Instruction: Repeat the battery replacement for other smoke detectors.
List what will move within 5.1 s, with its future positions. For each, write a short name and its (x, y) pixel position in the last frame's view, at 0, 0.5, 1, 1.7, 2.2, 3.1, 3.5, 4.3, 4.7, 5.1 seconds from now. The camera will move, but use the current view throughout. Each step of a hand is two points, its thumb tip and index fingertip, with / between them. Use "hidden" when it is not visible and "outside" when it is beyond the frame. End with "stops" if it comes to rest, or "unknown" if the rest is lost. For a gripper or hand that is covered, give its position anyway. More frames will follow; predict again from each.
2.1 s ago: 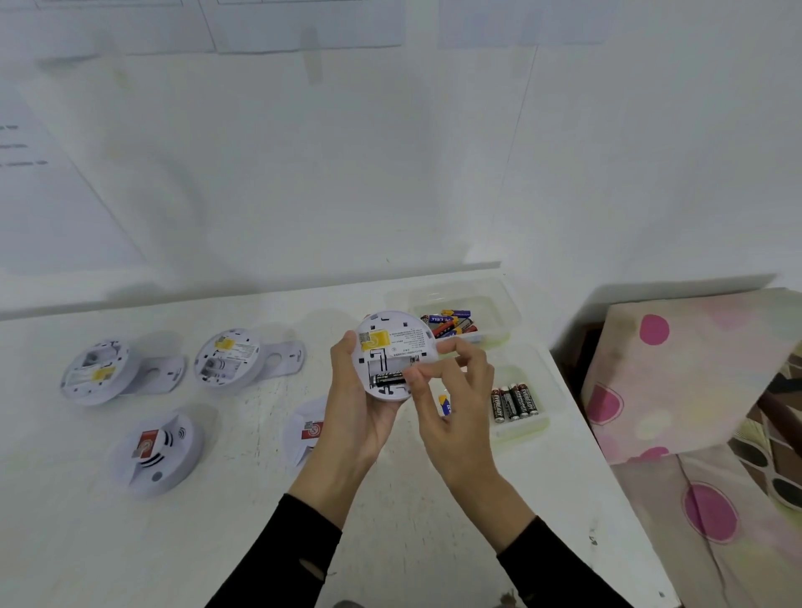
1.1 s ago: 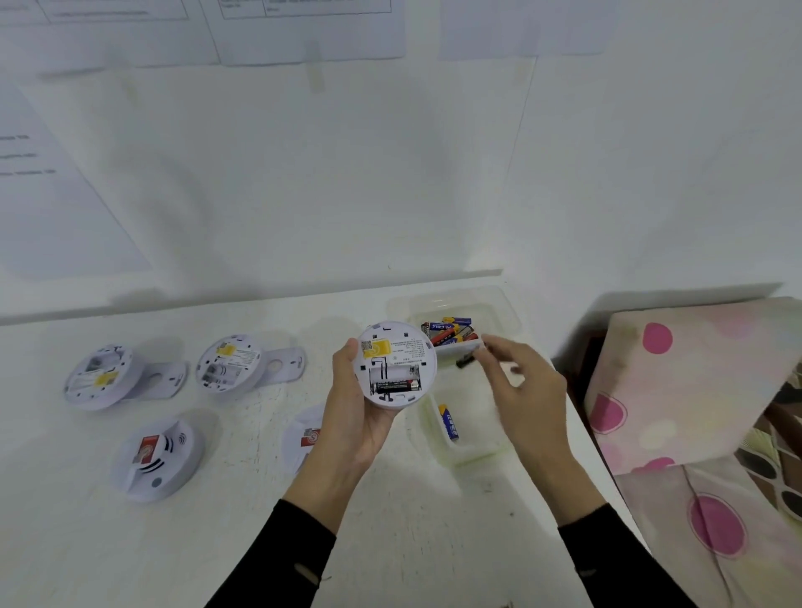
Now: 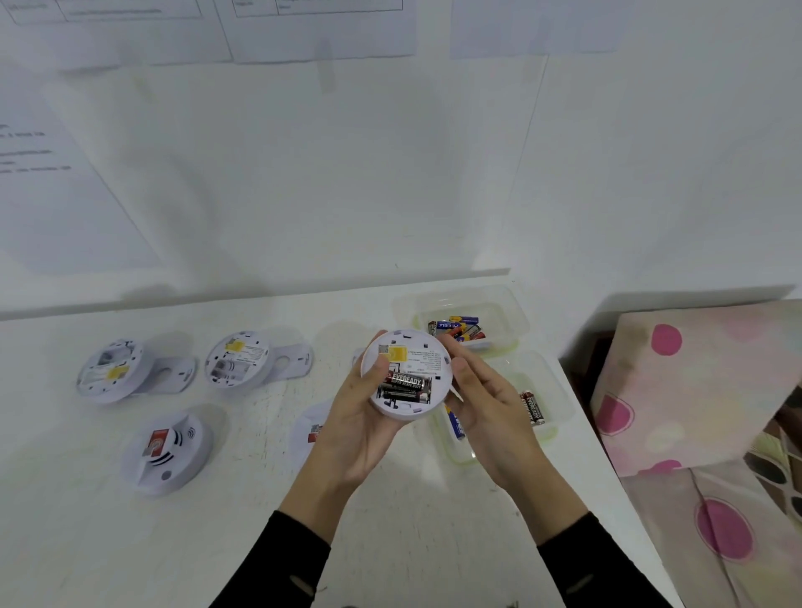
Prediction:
white round smoke detector: (406, 374) (321, 352) (299, 347) (341, 340) (338, 339) (328, 345) (328, 342) (323, 342) (324, 338) (329, 333)
white mounting plate: hidden (382, 362) (367, 354) (346, 338) (340, 336) (336, 343) (339, 341) stops
black AA battery: (402, 395) (328, 368) (303, 368) hidden hidden hidden hidden hidden hidden hidden
black AA battery: (409, 381) (327, 356) (300, 355) hidden hidden hidden hidden hidden hidden hidden
left hand: (397, 358)/(399, 335) (308, 342)/(302, 321) (288, 336)/(280, 314) (308, 336)/(352, 320) (297, 333)/(341, 311) (300, 334)/(322, 307) (306, 323)/(321, 299) (304, 326)/(315, 300) (295, 324)/(318, 298) (303, 317)/(324, 296)
right hand: (456, 363)/(439, 340) (401, 326)/(387, 311) (373, 377)/(367, 328) (327, 367)/(362, 311) (327, 365)/(358, 305) (314, 360)/(359, 317) (315, 349)/(343, 305) (316, 350)/(342, 306) (318, 357)/(316, 322) (323, 361)/(329, 306)

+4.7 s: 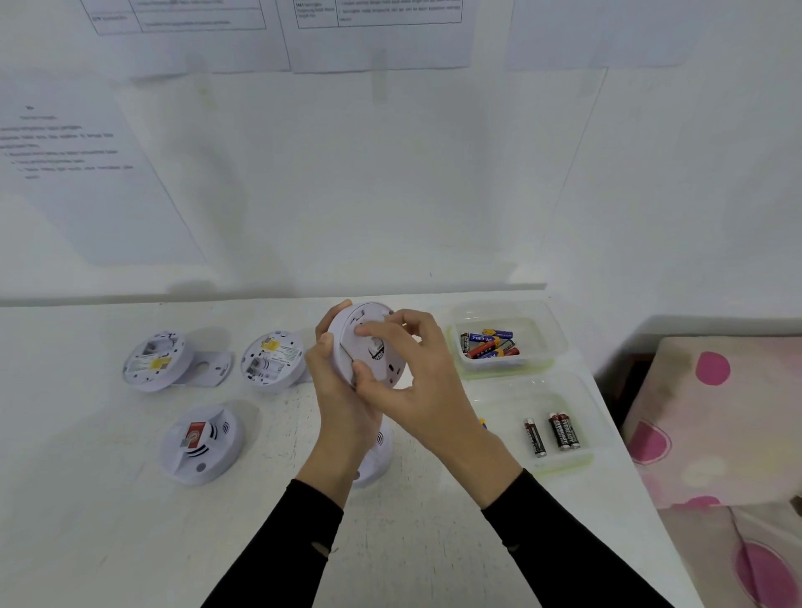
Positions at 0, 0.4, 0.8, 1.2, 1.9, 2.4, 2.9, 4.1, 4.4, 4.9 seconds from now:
white round smoke detector: (366, 347) (371, 344) (370, 341) (367, 330) (389, 326) (390, 354) (380, 358) (400, 379) stops
white round smoke detector: (273, 360) (273, 360) (273, 360) (273, 360) (273, 360) (273, 360) (273, 360) (357, 379) (405, 389) (434, 370)
white mounting plate: (375, 347) (380, 346) (384, 340) (381, 329) hidden hidden hidden hidden hidden hidden
white mounting plate: (311, 365) (311, 365) (311, 365) (311, 365) (311, 365) (311, 365) hidden (424, 513) stops
black AA battery: (535, 438) (535, 438) (535, 438) (535, 438) (535, 438) (535, 438) (535, 438) (535, 438) (537, 431) (541, 419)
left hand: (337, 331)/(359, 306) (345, 325)/(366, 304) (358, 323)/(364, 297) (346, 315)/(354, 285) (410, 332)/(360, 292) (400, 386)/(383, 324) (383, 351)/(356, 304) (361, 376)/(336, 351) (373, 367)/(387, 360) (401, 351)/(439, 351)
right hand: (359, 366)/(358, 330) (363, 370)/(372, 315) (369, 361)/(394, 320) (365, 334)/(388, 313) (435, 307)/(403, 318) (420, 334)/(400, 358) (390, 349)/(388, 325) (449, 546)/(446, 515) (458, 454)/(468, 455) (529, 415)/(523, 412)

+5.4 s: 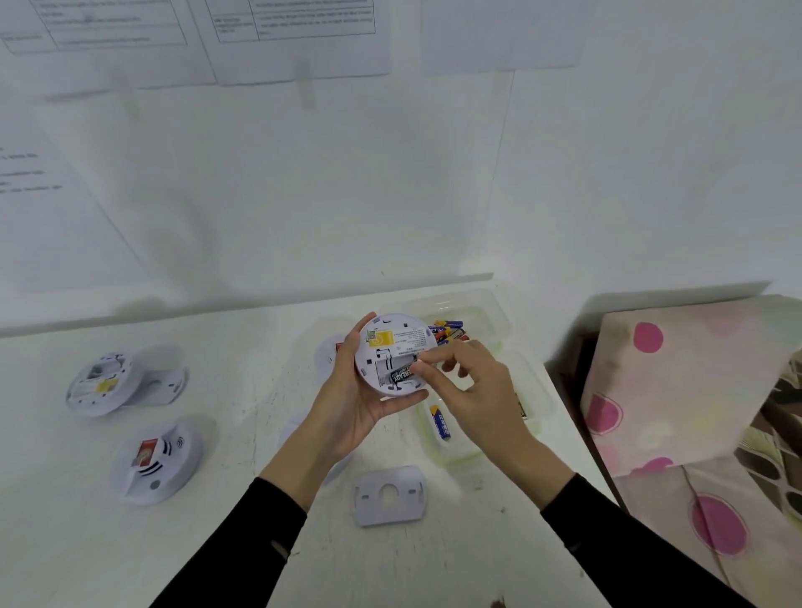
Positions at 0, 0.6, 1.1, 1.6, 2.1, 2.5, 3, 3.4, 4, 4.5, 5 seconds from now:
white round smoke detector: (395, 355) (390, 352) (392, 356) (390, 354) (398, 360) (393, 358) (349, 363) (310, 385) (265, 377) (185, 362) (146, 363)
white mounting plate: (388, 495) (388, 495) (388, 495) (388, 495) (388, 495) (388, 495) (388, 495) (382, 499) (279, 377) (199, 360) (159, 360)
black AA battery: (402, 374) (392, 375) (396, 375) (393, 376) (396, 384) (401, 374) (356, 383) (322, 405) hidden hidden hidden
black AA battery: (508, 407) (508, 407) (488, 385) (464, 359) (397, 371) (398, 363) (354, 370) (317, 393) hidden hidden hidden
left hand: (365, 333)/(387, 317) (362, 327)/(386, 316) (365, 333)/(386, 319) (359, 333)/(382, 320) (382, 332)/(415, 332) (381, 358)/(391, 334) (337, 365)/(340, 340) (256, 376)/(307, 360) (227, 376)/(280, 354) (146, 366)/(181, 315) (111, 355)/(135, 315)
right hand: (418, 364)/(420, 360) (408, 365)/(413, 363) (473, 332)/(474, 346) (463, 352)/(462, 344) (401, 366)/(394, 361) (443, 347)/(430, 330) (416, 409)/(405, 404) (388, 523)/(362, 473) (261, 413)/(274, 347) (175, 394)/(198, 327) (130, 392)/(168, 322)

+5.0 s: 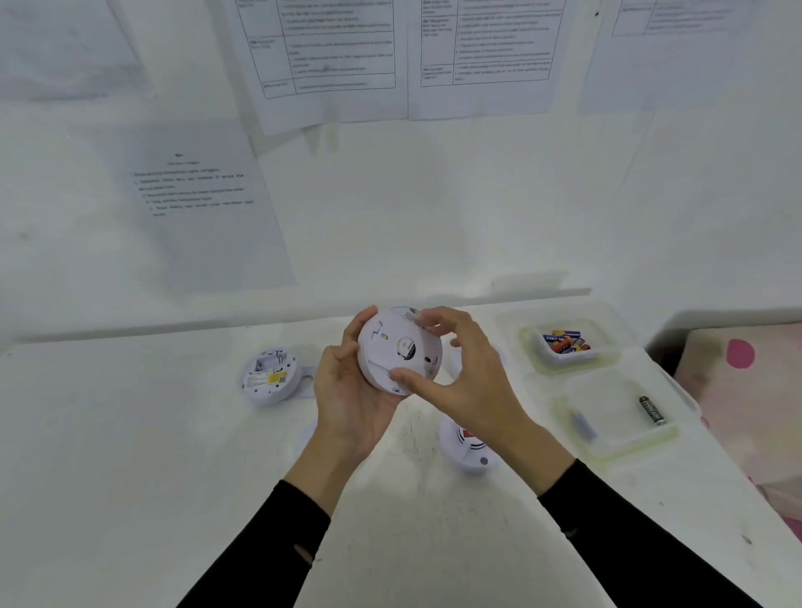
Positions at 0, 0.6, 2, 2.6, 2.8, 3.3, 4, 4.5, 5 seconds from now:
white round smoke detector: (399, 350) (370, 344) (376, 369) (397, 367) stops
white round smoke detector: (272, 376) (272, 376) (272, 376) (277, 373) (305, 369) (483, 404) (539, 391) (546, 372) (545, 357)
white mounting plate: (405, 349) (373, 344) hidden hidden hidden hidden hidden hidden hidden
white mounting plate: (307, 382) (307, 382) hidden (331, 378) (372, 374) (552, 493) (561, 500) stops
blue and yellow AA battery: (583, 425) (583, 425) (583, 425) (583, 425) (583, 425) (583, 425) (583, 425) (595, 429) (607, 362)
left hand: (368, 342)/(383, 310) (341, 326)/(368, 306) (345, 359)/(318, 332) (302, 399)/(246, 346) (330, 402)/(281, 336) (524, 454)/(466, 380) (550, 381)/(551, 366) (528, 341)/(569, 336) (533, 323)/(563, 322)
right hand: (394, 373)/(420, 316) (354, 365)/(389, 312) (368, 360)/(359, 353) (324, 393)/(324, 360) (372, 396)/(368, 362) (568, 523)/(557, 477) (609, 401)/(589, 400) (590, 421)/(593, 413) (629, 354)/(621, 347)

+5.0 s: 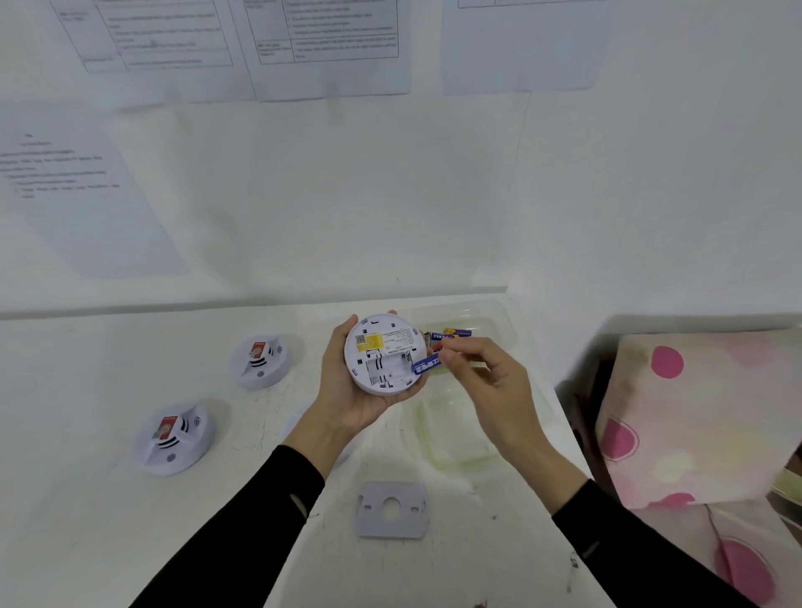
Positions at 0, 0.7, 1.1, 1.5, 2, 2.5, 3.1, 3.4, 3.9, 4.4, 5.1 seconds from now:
white round smoke detector: (385, 355) (402, 352) (407, 348) (421, 352) (415, 351) (422, 356) (423, 347) (401, 343) (330, 394) (312, 406) (305, 375)
white mounting plate: (391, 509) (391, 509) (391, 509) (391, 509) (391, 509) (391, 509) (391, 509) (391, 509) (388, 507) (411, 431) (369, 420)
black AA battery: (516, 416) (516, 416) (516, 416) (512, 413) (435, 345) (423, 362) (434, 354) (404, 353) (337, 403) (321, 415) (315, 382)
blue and yellow AA battery: (429, 362) (402, 373) (410, 370) (423, 373) (420, 371) (418, 379) (438, 367) (407, 367) (342, 417) (326, 430) (319, 398)
left hand: (362, 318)/(400, 318) (383, 313)/(420, 316) (390, 310)/(424, 313) (405, 312)/(440, 318) (397, 312)/(433, 318) (403, 316)/(439, 324) (395, 315)/(433, 308) (372, 311)/(415, 303) (291, 362)/(342, 350) (272, 377)/(324, 362) (265, 347)/(318, 333)
right hand: (445, 354)/(440, 347) (415, 363)/(414, 366) (485, 356)/(492, 359) (520, 400)/(522, 392) (436, 343)/(438, 331) (419, 359)/(413, 354) (404, 357)/(448, 317) (423, 342)/(444, 311) (395, 539)/(369, 468) (402, 454)/(414, 402) (378, 446)/(371, 407)

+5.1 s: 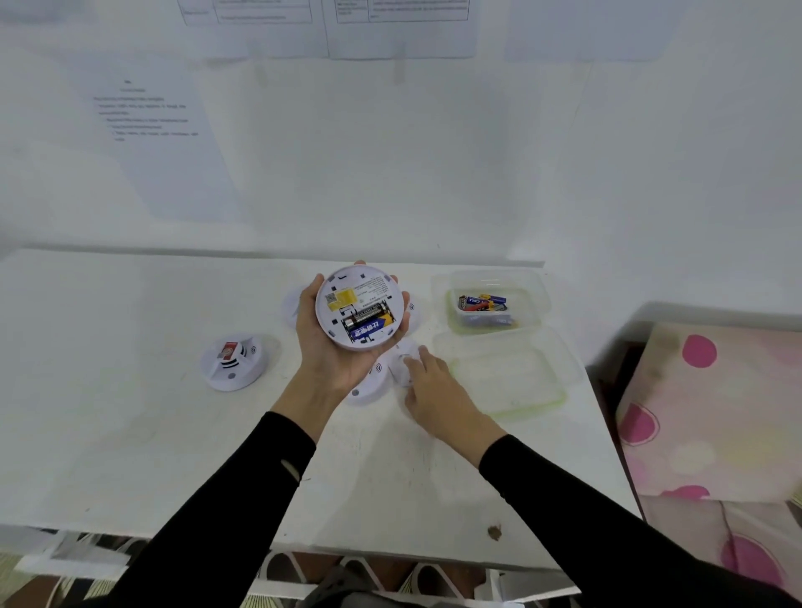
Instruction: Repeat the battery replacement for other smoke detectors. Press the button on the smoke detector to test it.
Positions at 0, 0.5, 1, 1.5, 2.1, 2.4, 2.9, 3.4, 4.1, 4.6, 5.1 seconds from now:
white round smoke detector: (360, 307) (321, 300) (251, 255) (202, 231) (180, 220) (176, 217) (144, 202) (135, 195) (141, 202) (140, 197) (202, 279)
white mounting plate: (405, 365) (399, 360) (227, 221) (127, 203) (107, 196) (103, 194) (76, 180) (67, 175) (84, 183) (79, 176) hidden
black AA battery: (366, 316) (323, 307) (239, 258) hidden hidden hidden hidden hidden hidden hidden hidden
blue and yellow AA battery: (370, 328) (331, 320) (259, 275) hidden hidden hidden hidden hidden hidden hidden hidden
left hand: (327, 278)/(373, 272) (291, 272)/(333, 267) (226, 222)/(264, 218) (169, 199)/(217, 194) (142, 187)/(186, 182) (137, 184)/(185, 177) (119, 179)/(155, 165) (109, 173)/(141, 155) (110, 174)/(142, 159) (128, 170)/(160, 159) (189, 305)/(201, 260)
right hand: (412, 386)/(408, 353) (395, 367)/(415, 351) (244, 256)/(281, 207) (167, 239)/(182, 190) (153, 236)/(160, 183) (146, 230)/(165, 182) (115, 223)/(142, 178) (105, 211)/(140, 176) (115, 208)/(124, 189) (122, 187)/(130, 175) (229, 267)/(236, 275)

